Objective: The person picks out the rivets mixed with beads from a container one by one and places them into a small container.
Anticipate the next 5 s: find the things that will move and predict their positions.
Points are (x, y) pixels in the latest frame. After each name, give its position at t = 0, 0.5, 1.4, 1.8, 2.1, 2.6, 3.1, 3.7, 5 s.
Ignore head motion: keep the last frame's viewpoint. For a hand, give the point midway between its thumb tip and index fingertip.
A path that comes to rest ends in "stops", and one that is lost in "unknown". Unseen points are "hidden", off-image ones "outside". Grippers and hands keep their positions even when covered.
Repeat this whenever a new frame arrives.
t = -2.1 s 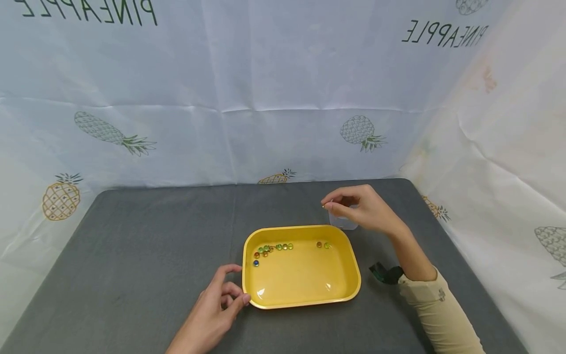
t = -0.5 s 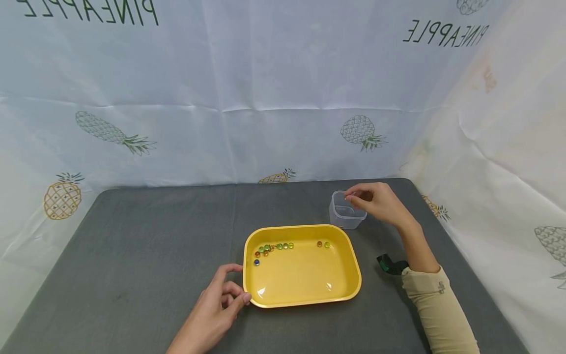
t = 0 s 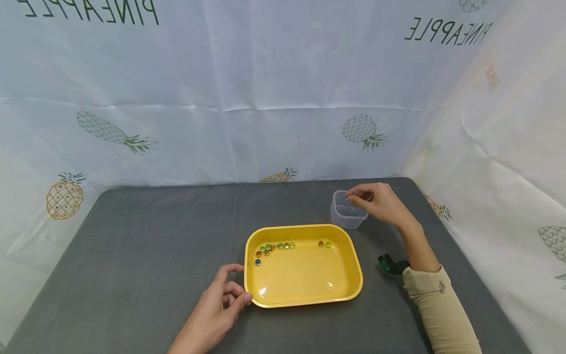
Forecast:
small metal rivet: (346, 197) (344, 198) (343, 199) (344, 198) hidden hidden hidden (345, 213) (345, 213)
right hand: (351, 200) (349, 201) (348, 202) (347, 200) (340, 200) (319, 211) (301, 225) (283, 243) (276, 259)

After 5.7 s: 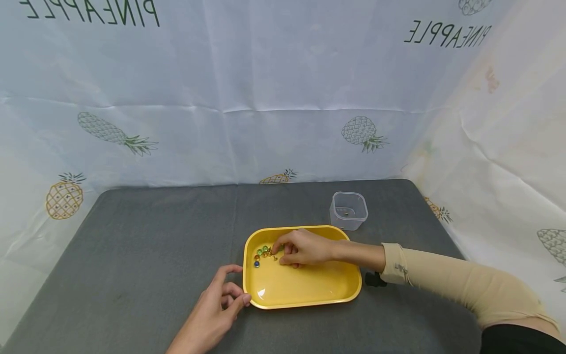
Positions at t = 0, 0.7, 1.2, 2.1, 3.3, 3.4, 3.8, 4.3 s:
small metal rivet: (275, 259) (278, 263) (281, 263) (282, 261) (292, 235) (293, 234) (300, 229) (312, 224)
right hand: (276, 264) (275, 269) (280, 269) (282, 265) (292, 242) (294, 240) (300, 234) (311, 231)

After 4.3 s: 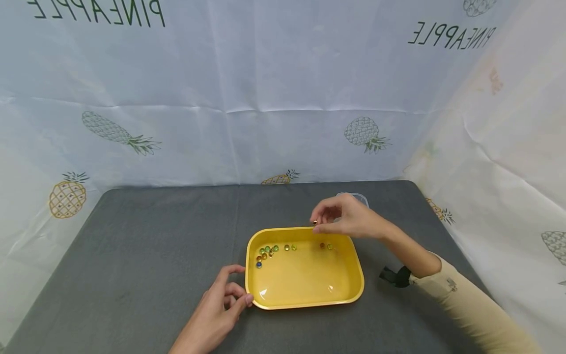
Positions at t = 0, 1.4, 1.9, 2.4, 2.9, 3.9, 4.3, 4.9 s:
small metal rivet: (315, 224) (344, 205) (343, 206) (342, 206) hidden hidden hidden hidden
right hand: (314, 231) (346, 207) (345, 208) (346, 209) (346, 208) (332, 211) (318, 218) (301, 228)

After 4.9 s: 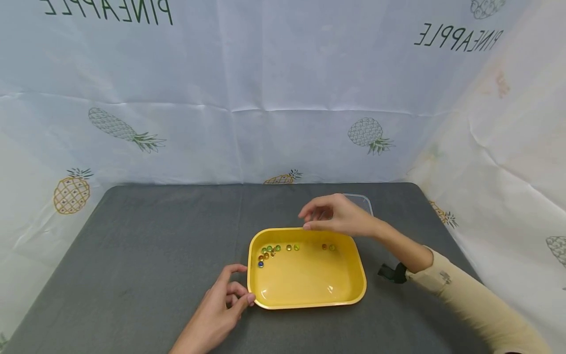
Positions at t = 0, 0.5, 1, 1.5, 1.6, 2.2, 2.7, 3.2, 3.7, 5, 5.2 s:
small metal rivet: (272, 255) (272, 255) (272, 255) (272, 255) (272, 255) (274, 256) (277, 259) (278, 265) (279, 264) (293, 239) (299, 235)
right hand: (304, 227) (290, 239) (283, 253) (276, 264) (275, 265) (275, 266) (277, 267) (277, 270) (277, 270) (294, 244) (302, 240)

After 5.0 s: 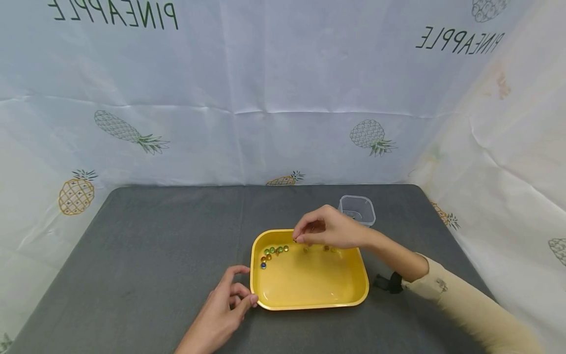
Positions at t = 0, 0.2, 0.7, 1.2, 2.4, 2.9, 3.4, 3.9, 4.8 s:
small metal rivet: (295, 240) (302, 236) (319, 224) (331, 212) (349, 200) (354, 199) (356, 200) stops
right hand: (297, 245) (304, 240) (321, 227) (335, 216) (354, 203) (358, 202) (359, 203) stops

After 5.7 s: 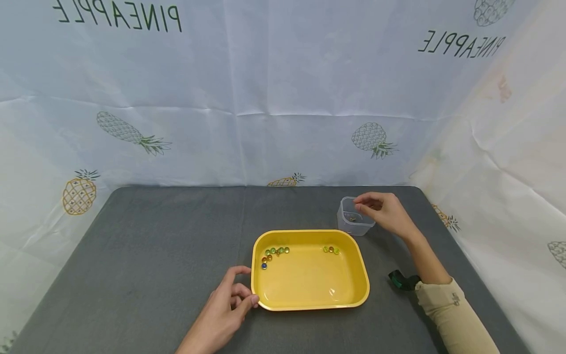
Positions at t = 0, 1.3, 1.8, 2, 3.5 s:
right hand: (358, 208) (311, 238) (290, 252) (287, 258) (281, 265)

